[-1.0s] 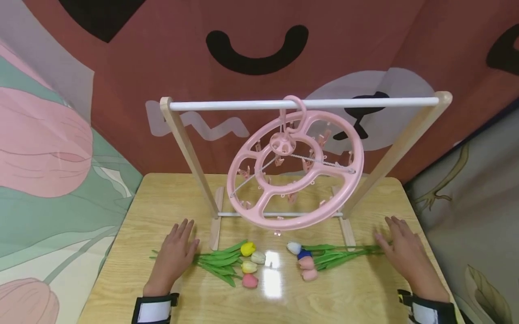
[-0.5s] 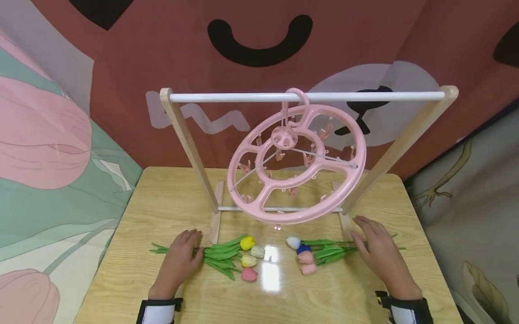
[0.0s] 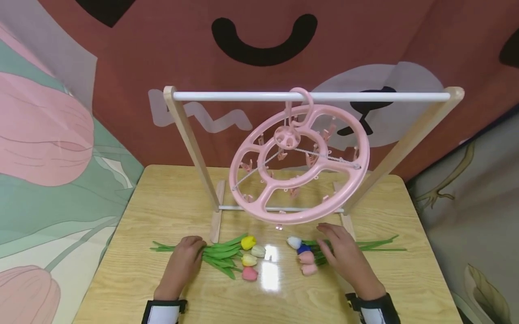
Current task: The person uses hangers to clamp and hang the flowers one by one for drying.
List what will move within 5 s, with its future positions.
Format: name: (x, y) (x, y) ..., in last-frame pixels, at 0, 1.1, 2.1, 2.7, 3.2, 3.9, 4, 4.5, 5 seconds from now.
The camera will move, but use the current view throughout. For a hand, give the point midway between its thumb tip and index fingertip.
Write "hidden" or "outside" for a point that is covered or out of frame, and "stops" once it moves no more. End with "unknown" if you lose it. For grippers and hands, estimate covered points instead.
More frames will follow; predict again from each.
bright yellow tulip: (216, 247) (216, 247) (217, 236) (225, 217) (223, 216) (223, 217) (224, 217) (227, 215) (226, 211)
left hand: (205, 249) (204, 250) (211, 238) (225, 229) (237, 222) (237, 222) (237, 222) (239, 220) (238, 215)
right hand: (321, 236) (252, 243) (242, 242) (251, 233) (249, 234) (252, 212) (249, 209) (245, 200) (250, 198)

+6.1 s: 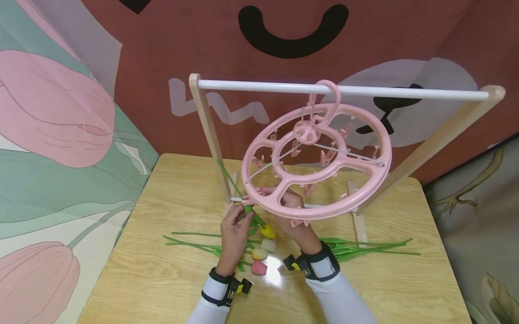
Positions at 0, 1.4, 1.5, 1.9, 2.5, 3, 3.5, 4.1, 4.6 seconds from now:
bright yellow tulip: (246, 203) (260, 202) (260, 202) (264, 204) stops
deep pink tulip: (217, 252) (217, 252) (217, 252) (217, 252) (217, 252) (219, 254) (236, 247) (262, 234) (274, 223)
left hand: (256, 209) (240, 212) (236, 215) (222, 236) (204, 248) (207, 248) (223, 241) (249, 230) (267, 231)
right hand: (264, 195) (299, 207) (303, 207) (307, 212) (316, 220) (319, 226) (310, 227) (304, 240) (311, 238)

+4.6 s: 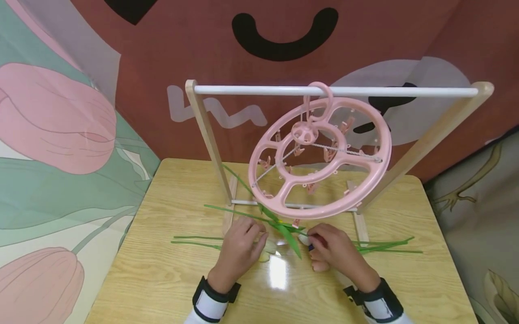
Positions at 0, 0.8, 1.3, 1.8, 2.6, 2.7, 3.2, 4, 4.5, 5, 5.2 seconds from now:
deep pink tulip: (268, 221) (268, 221) (269, 222) (269, 221) (275, 220) (275, 220) (276, 221) (283, 224) stops
left hand: (267, 232) (276, 222) (275, 225) (274, 224) (279, 222) (280, 222) (282, 222) (280, 222) (252, 227) (222, 239) (219, 242)
right hand: (311, 238) (302, 242) (303, 232) (296, 217) (287, 216) (286, 216) (284, 215) (292, 216) (320, 218) (319, 231) (313, 241)

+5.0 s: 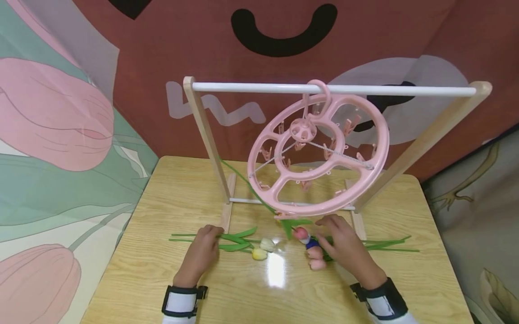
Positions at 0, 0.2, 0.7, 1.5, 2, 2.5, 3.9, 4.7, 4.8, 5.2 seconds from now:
pale yellow tulip: (223, 247) (223, 247) (222, 246) (239, 241) (246, 238) (255, 231) (259, 232) (260, 234) (260, 233) (264, 229)
left hand: (220, 238) (217, 240) (216, 244) (235, 241) (243, 239) (265, 240) (268, 237) (270, 237) (270, 236) (273, 231)
right hand: (317, 229) (311, 240) (297, 255) (275, 250) (273, 246) (282, 244) (339, 201) (332, 208) (329, 210) (319, 219)

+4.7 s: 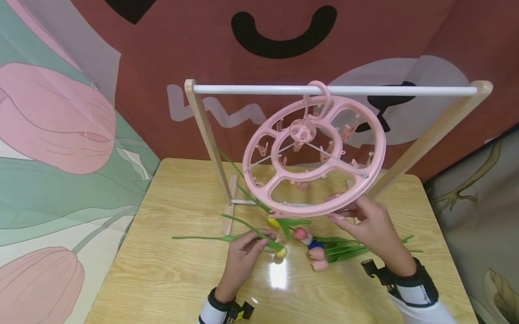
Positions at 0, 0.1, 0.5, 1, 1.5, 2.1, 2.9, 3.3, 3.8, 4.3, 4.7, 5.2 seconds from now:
pale yellow tulip: (262, 235) (262, 234) (266, 229) (270, 225) (273, 222) (275, 223) (284, 216) (291, 213) (290, 219) stops
cream white tulip: (225, 238) (225, 238) (225, 238) (225, 238) (225, 238) (225, 238) (225, 238) (225, 238) (225, 238) (225, 238) (225, 238) (215, 243)
left hand: (272, 238) (272, 237) (275, 232) (280, 228) (283, 228) (284, 228) (269, 224) (246, 220) (223, 223) (209, 227) (212, 235) (216, 239)
right hand: (334, 209) (331, 211) (321, 220) (306, 220) (292, 218) (289, 216) (300, 209) (309, 219) (303, 229) (287, 240) (281, 237) (271, 240)

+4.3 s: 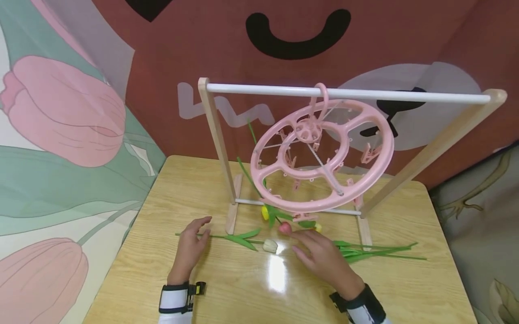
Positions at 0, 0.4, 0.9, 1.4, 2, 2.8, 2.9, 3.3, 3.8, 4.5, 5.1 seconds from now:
cream white tulip: (229, 238) (229, 238) (229, 238) (234, 241) (249, 239) (277, 239) (281, 238) (289, 239) (291, 239) (297, 241) (293, 236)
left hand: (212, 225) (216, 233) (219, 238) (226, 240) (233, 237) (274, 247) (280, 245) (295, 244) stops
right hand: (291, 241) (284, 238) (275, 240) (270, 244) (273, 246) (297, 251) (299, 252) (303, 254) (345, 227) (357, 178) (345, 192)

